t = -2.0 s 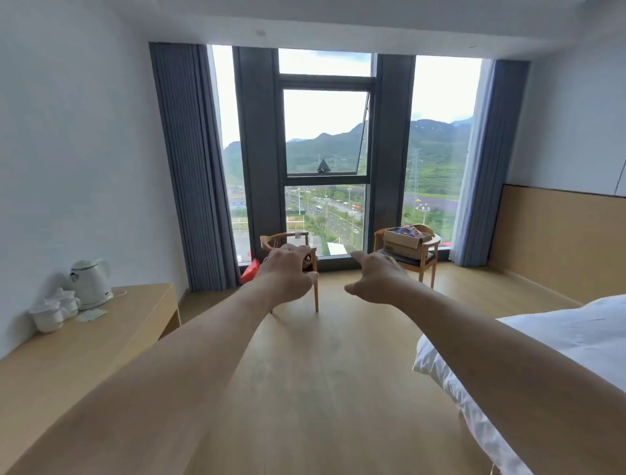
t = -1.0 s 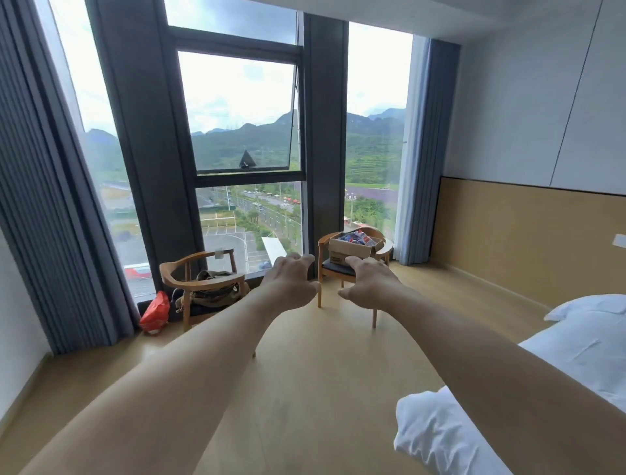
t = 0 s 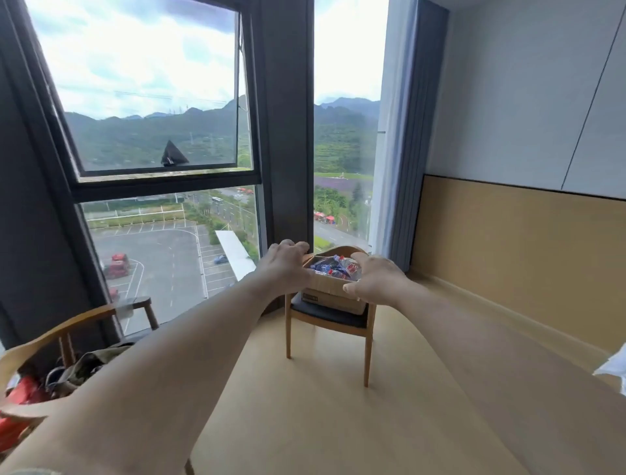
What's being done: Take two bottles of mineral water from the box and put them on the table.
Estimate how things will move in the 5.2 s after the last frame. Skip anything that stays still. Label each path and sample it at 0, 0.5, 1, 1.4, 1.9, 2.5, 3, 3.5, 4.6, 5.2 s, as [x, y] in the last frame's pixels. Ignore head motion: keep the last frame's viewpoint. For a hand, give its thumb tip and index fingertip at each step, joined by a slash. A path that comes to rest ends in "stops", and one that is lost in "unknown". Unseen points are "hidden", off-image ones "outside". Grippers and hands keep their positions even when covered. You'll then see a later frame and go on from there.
small blue-capped water bottle: hidden hidden hidden [328, 256] [328, 256] [330, 259] [326, 257] [315, 221] [261, 192] [215, 223]
small blue-capped water bottle: hidden hidden hidden [324, 270] [324, 270] [324, 271] [321, 268] [324, 238] [275, 194] [222, 219]
left hand: [313, 272]/[307, 246] [319, 241]/[317, 225] [328, 229]/[327, 220] [323, 238]/[323, 233] [323, 251]/[323, 250] [325, 260]/[328, 259] [325, 260]/[326, 257] [317, 221]/[317, 221] [260, 187]/[258, 189] [205, 211]/[203, 217]
right hand: [342, 287]/[350, 257] [339, 244]/[343, 230] [337, 229]/[343, 221] [332, 244]/[338, 242] [330, 257]/[335, 255] [327, 268]/[316, 269] [325, 268]/[317, 266] [324, 228]/[321, 233] [268, 189]/[266, 192] [215, 214]/[211, 219]

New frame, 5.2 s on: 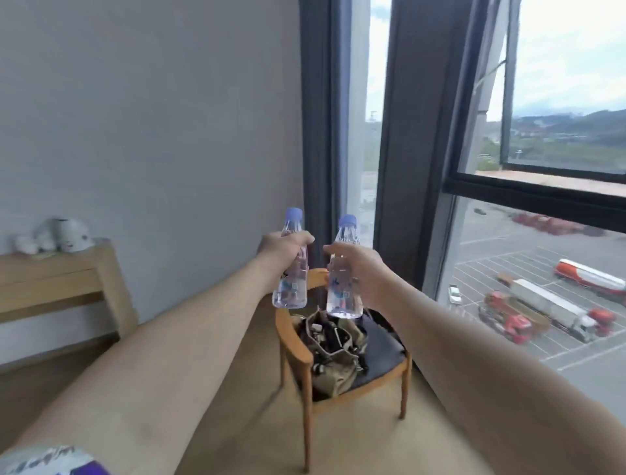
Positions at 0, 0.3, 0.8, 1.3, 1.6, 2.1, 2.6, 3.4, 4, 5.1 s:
small blue-capped water bottle: [291, 261] [135, 264] outside outside outside outside outside outside outside outside
small blue-capped water bottle: [345, 268] [197, 266] [55, 262] [7, 232] outside outside outside outside outside [2, 229]
left hand: [313, 239]/[305, 244] [161, 240]/[154, 247] [10, 242]/[2, 252] outside outside outside outside outside outside [2, 232]/[0, 231]
right hand: [322, 252]/[324, 256] [176, 255]/[187, 257] [26, 255]/[41, 256] outside outside outside outside outside [2, 233]/[5, 230] [7, 232]/[15, 228]

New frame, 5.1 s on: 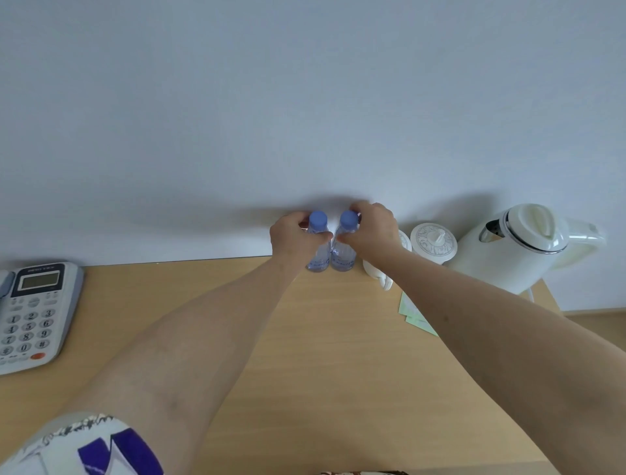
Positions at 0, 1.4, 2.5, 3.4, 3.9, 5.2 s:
small blue-capped water bottle: [318, 244] [303, 241] stops
left hand: [329, 232]/[316, 220] [572, 285]/[570, 238] unknown
right hand: [340, 234]/[350, 218] [565, 323]/outside unknown

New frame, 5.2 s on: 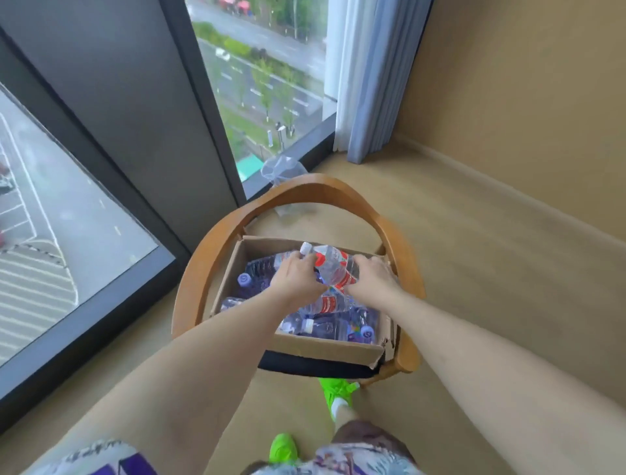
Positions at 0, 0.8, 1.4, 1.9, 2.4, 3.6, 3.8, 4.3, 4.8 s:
red-capped water bottle with red label: [327, 304] [321, 298] [310, 266] [235, 258] [25, 280] hidden hidden hidden hidden
red-capped water bottle with red label: [337, 274] [328, 279] [337, 270] [293, 237] [132, 222] hidden hidden hidden hidden
left hand: [325, 284]/[314, 258] [312, 308]/[302, 291] [319, 263]/[314, 254] [241, 211]/[240, 219] [21, 192]/[26, 211] unknown
right hand: [341, 280]/[351, 261] [331, 291]/[338, 264] [318, 273]/[338, 253] [268, 206]/[276, 216] [53, 230]/[69, 218] unknown

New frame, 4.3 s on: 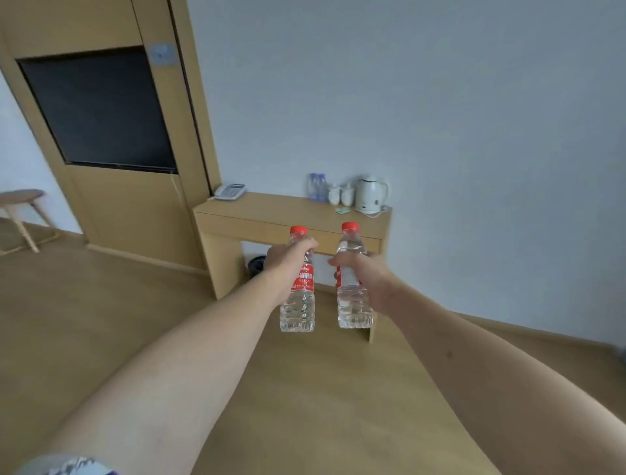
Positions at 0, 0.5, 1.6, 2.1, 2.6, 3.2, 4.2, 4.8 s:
red-capped water bottle with red label: [298, 280] [279, 241] [265, 200] [276, 198] [293, 198] [301, 201] [305, 197] [307, 191]
red-capped water bottle with red label: [353, 277] [317, 238] [287, 196] [294, 194] [303, 199] [310, 202] [313, 197] [316, 191]
left hand: [320, 242]/[308, 254] [291, 200]/[285, 210] [267, 167]/[266, 176] [276, 164]/[274, 173] [290, 168]/[288, 171] [296, 179]/[296, 176] [298, 171]/[300, 168] [311, 167]/[315, 164]
right hand: [330, 266]/[337, 263] [298, 216]/[304, 218] [276, 165]/[273, 174] [284, 164]/[282, 173] [291, 170]/[296, 172] [302, 180]/[304, 178] [305, 172]/[309, 170] [313, 176]/[324, 171]

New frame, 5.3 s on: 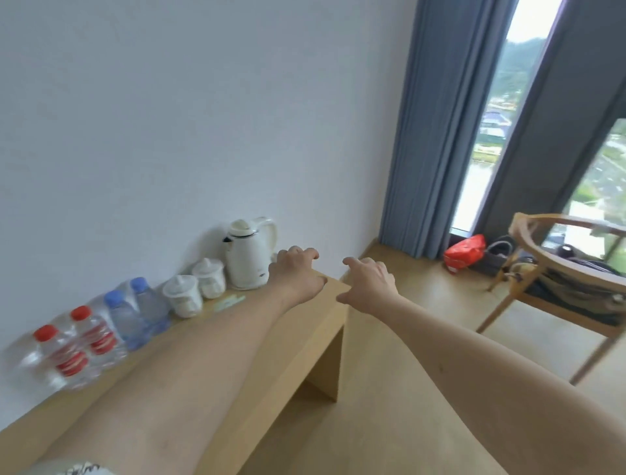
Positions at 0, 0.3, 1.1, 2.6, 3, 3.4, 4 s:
left hand: [324, 276]/[315, 254] [464, 294]/[452, 269] outside outside outside outside outside
right hand: [337, 295]/[344, 261] [464, 314]/[477, 278] outside outside outside outside outside

